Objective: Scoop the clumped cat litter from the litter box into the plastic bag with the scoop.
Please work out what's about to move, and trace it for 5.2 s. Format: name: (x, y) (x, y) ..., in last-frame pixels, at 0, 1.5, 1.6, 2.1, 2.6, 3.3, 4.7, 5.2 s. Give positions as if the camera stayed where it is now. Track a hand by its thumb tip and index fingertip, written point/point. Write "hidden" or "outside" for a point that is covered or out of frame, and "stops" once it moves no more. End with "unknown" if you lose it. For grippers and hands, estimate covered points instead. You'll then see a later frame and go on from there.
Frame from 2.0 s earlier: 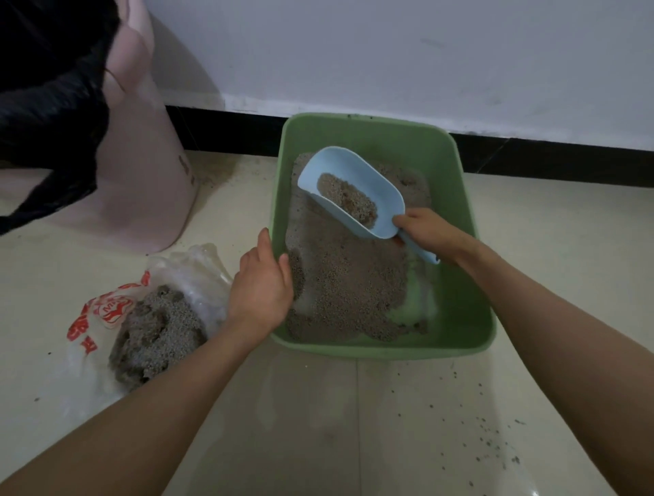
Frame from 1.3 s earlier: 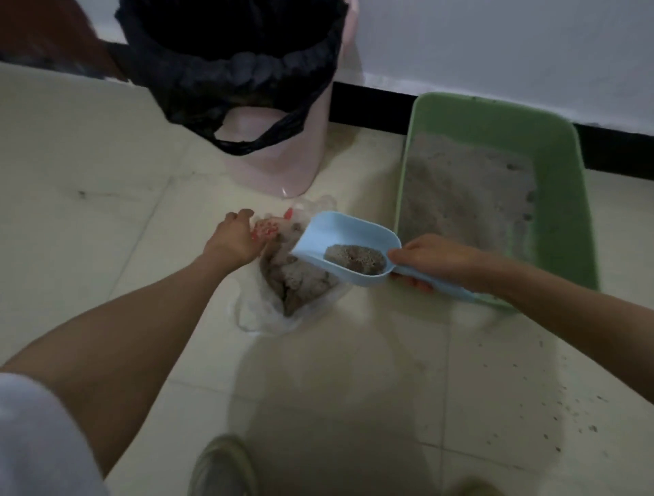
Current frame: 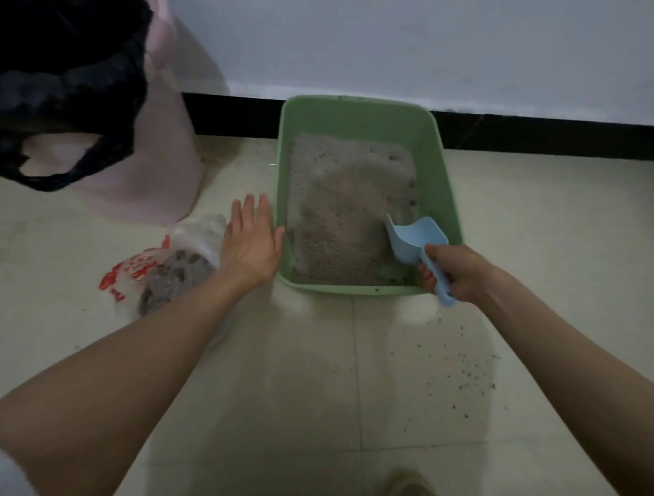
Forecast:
light blue plastic litter scoop: (421, 245) (402, 202) (402, 203) (399, 195) (389, 172) (401, 170) (197, 287) (209, 259)
clear plastic bag with red print: (169, 281) (169, 281) (169, 281) (169, 281) (169, 281) (169, 281) (170, 312) (171, 309)
left hand: (279, 225)/(260, 192) (290, 214)/(269, 188) (290, 213)/(269, 189) (291, 213)/(270, 188) (291, 213)/(270, 189) (290, 213)/(271, 187) (118, 275)/(113, 276) (135, 265)/(126, 272)
right hand: (426, 251)/(423, 263) (398, 222)/(389, 225) (397, 225)/(389, 226) (402, 209)/(391, 217) (396, 173)/(392, 181) (403, 191)/(393, 196) (212, 266)/(239, 276) (224, 237)/(252, 244)

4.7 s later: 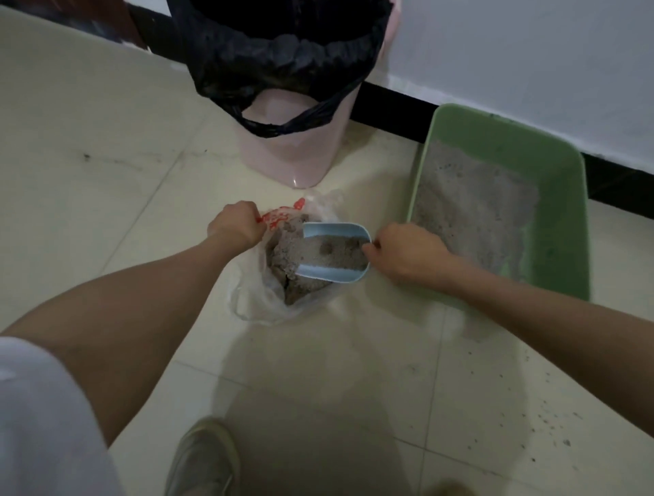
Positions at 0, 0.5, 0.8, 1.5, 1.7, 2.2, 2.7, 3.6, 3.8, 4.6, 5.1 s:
light blue plastic litter scoop: (342, 253) (366, 232) (502, 222) (561, 283) (561, 286) (515, 277) (482, 240) (543, 264) (547, 240) (512, 195) (516, 190)
clear plastic bag with red print: (286, 266) (296, 264) (306, 242) stops
left hand: (262, 221)/(255, 220) (282, 217)/(273, 221) (362, 222)/(356, 205) (417, 226)/(396, 208) (417, 226)/(395, 210) (417, 226)/(397, 215) (417, 224)/(396, 213) (414, 227)/(404, 194) (408, 221)/(404, 187) (408, 210)/(405, 182) (407, 210)/(405, 184)
right hand: (364, 239)/(379, 255) (392, 217)/(406, 230) (542, 227)/(547, 258) (574, 258)/(588, 262) (586, 258)/(603, 266) (543, 262)/(553, 270) (509, 243)/(499, 260) (557, 260)/(547, 270) (556, 245)/(561, 259) (520, 201)/(505, 207) (517, 210)/(509, 208)

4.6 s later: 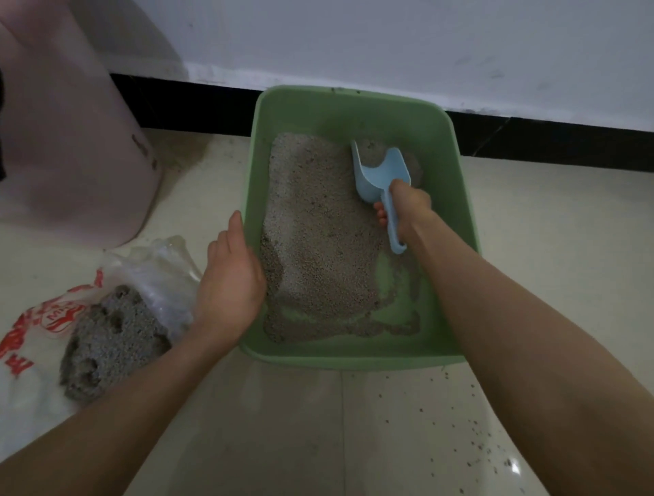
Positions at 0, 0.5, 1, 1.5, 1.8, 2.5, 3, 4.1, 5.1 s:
light blue plastic litter scoop: (382, 184) (385, 177) (387, 202) (252, 289) (124, 375) (257, 246) (418, 273) (431, 206) (377, 149)
clear plastic bag with red print: (105, 332) (105, 332) (105, 332) (105, 332) (115, 358) (97, 377) (104, 339) stops
left hand: (244, 248)/(232, 210) (244, 248)/(235, 211) (242, 250)/(233, 209) (93, 287)/(95, 258) (49, 349)/(15, 328) (92, 313)/(93, 303) (252, 256)/(237, 254) (242, 247)/(240, 247) (241, 246)/(243, 246)
right hand: (391, 191)/(380, 199) (393, 201)/(385, 200) (402, 229)/(390, 235) (306, 307)/(295, 327) (176, 346)/(193, 388) (294, 246)/(309, 269) (425, 288)/(428, 287) (443, 231)/(449, 224) (380, 178)/(386, 181)

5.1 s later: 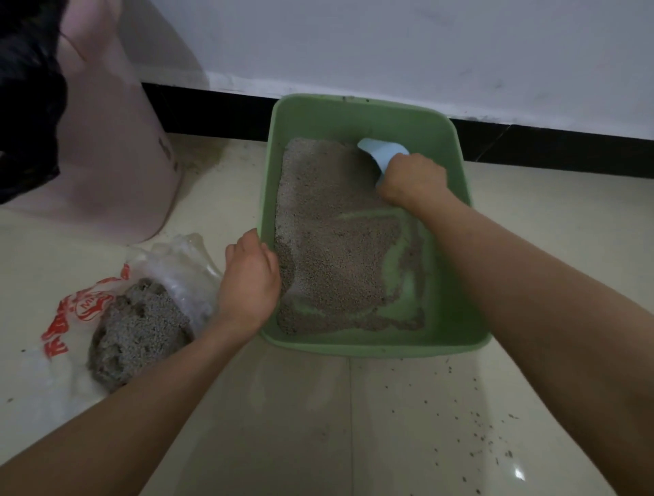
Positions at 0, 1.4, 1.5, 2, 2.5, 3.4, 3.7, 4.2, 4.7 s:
light blue plastic litter scoop: (385, 153) (342, 249) (337, 245) (333, 242) (340, 240) (284, 268) (195, 321) (129, 334) (138, 343)
clear plastic bag with red print: (133, 322) (133, 322) (133, 322) (133, 322) (133, 322) (133, 322) (136, 350) (129, 356) (133, 356)
left hand: (258, 242)/(259, 242) (258, 241)/(256, 243) (258, 241)/(256, 243) (257, 239)/(260, 242) (255, 238)/(265, 244) (154, 283)/(160, 259) (77, 319)/(56, 305) (43, 328)/(33, 333) (53, 323)/(44, 331)
right hand: (388, 180)/(394, 183) (369, 250)/(383, 270) (367, 244)/(384, 266) (363, 235)/(372, 249) (372, 249)/(374, 256) (326, 275)/(329, 309) (242, 307)/(266, 346) (128, 306)/(171, 286) (148, 324)/(194, 302)

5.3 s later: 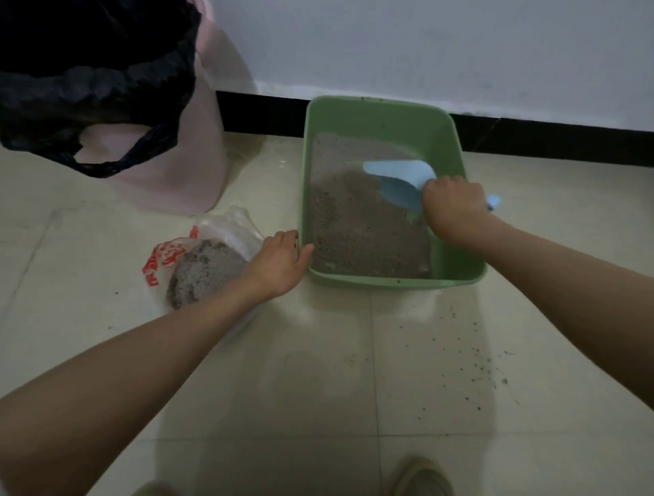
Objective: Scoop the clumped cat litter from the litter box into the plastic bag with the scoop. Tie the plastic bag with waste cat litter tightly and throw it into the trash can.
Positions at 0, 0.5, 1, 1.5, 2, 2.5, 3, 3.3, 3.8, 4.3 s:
light blue plastic litter scoop: (407, 182) (406, 248) (377, 168) (376, 190) (348, 141) (405, 170) (411, 168) (501, 141) (505, 255) (504, 234)
left hand: (307, 245)/(293, 239) (302, 237)/(292, 238) (303, 238)/(293, 240) (303, 236)/(290, 227) (306, 219)/(292, 181) (303, 223)/(292, 182) (305, 220)/(292, 187) (301, 229)/(292, 188) (293, 232)/(288, 194) (303, 220)/(291, 195)
right hand: (441, 200)/(437, 193) (442, 240)/(428, 236) (410, 186)/(401, 177) (411, 183)/(401, 180) (380, 156)/(369, 147) (425, 190)/(427, 188) (444, 194)/(429, 178) (500, 186)/(486, 186) (507, 294)/(499, 288) (529, 244)/(530, 237)

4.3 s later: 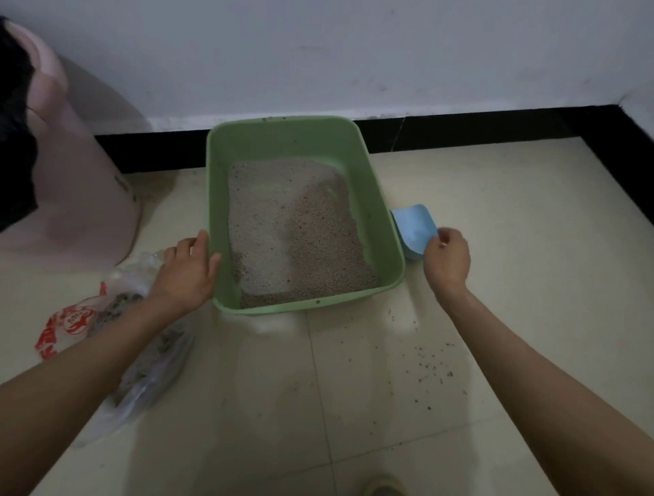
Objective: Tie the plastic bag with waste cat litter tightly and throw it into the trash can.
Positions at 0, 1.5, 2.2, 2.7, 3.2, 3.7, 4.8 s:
light blue plastic litter scoop: (417, 231) (388, 243) stops
clear plastic bag with red print: (114, 322) (82, 347) (57, 357) (54, 317) (124, 301) (147, 289) (129, 319)
left hand: (214, 255)/(200, 231) (13, 309)/(16, 327) outside outside (54, 263)/(32, 225) (138, 241)/(133, 218) (103, 266)/(109, 284)
right hand: (438, 238)/(441, 230) (119, 235)/(127, 244) (60, 173)/(72, 181) (74, 177)/(61, 179) (119, 238)/(163, 179) (167, 212)/(152, 226) (71, 235)/(110, 257)

